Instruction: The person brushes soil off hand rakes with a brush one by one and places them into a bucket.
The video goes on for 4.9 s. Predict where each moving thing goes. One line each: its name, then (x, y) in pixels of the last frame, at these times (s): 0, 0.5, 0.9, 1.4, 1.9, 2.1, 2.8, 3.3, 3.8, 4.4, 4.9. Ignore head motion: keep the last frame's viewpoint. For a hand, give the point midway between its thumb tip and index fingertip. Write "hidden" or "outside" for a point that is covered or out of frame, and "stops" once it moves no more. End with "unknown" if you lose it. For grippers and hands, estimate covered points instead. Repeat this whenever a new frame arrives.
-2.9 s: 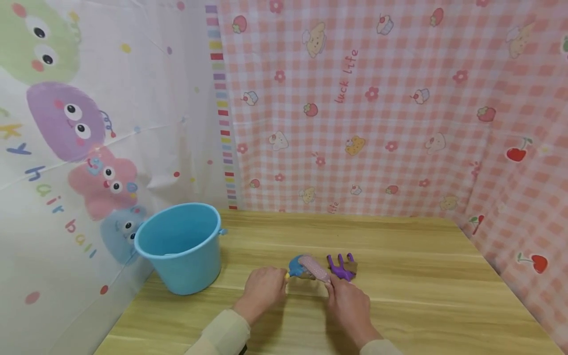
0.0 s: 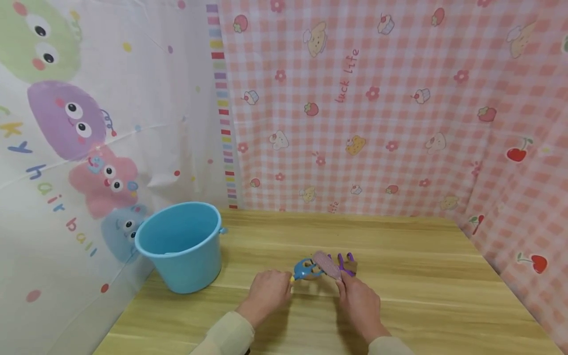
pink brush: (330, 268) (316, 271) (318, 270) (321, 270) (327, 266) (324, 261) (320, 265) stops
right hand: (334, 273) (322, 279) (326, 279) (326, 274) (331, 270) (327, 269) stops

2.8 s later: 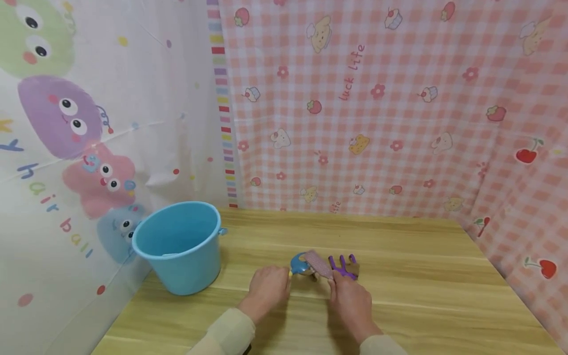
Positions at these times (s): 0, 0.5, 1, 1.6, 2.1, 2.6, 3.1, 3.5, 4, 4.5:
pink brush: (322, 267) (323, 264) (320, 270) (326, 268) (322, 267) (319, 266) (317, 266) (322, 263) (339, 262) (338, 260)
right hand: (327, 273) (327, 273) (325, 276) (329, 273) (325, 273) (323, 273) (321, 274) (325, 269) (339, 267) (339, 266)

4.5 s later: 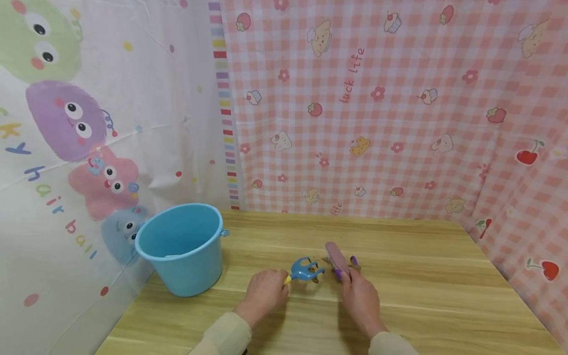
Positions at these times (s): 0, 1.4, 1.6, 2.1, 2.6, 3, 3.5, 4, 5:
blue hand rake with yellow handle: (298, 272) (293, 258) (295, 263) (300, 268) (304, 279) (302, 276) (306, 278) stops
pink brush: (339, 261) (340, 264) (334, 260) (326, 263) (329, 264) (320, 266) (325, 268) stops
left hand: (283, 281) (280, 267) (282, 271) (289, 274) (291, 284) stops
right hand: (340, 268) (342, 269) (337, 267) (331, 268) (333, 269) (325, 270) (329, 274) stops

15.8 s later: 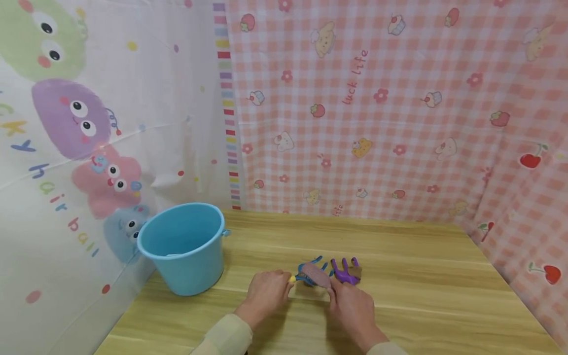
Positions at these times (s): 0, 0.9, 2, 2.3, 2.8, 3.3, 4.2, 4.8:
pink brush: (320, 278) (321, 274) (318, 277) (322, 278) (326, 272) (331, 276) (332, 276) (328, 272)
right hand: (325, 282) (325, 278) (325, 279) (328, 279) (329, 275) (336, 281) (337, 282) (331, 278)

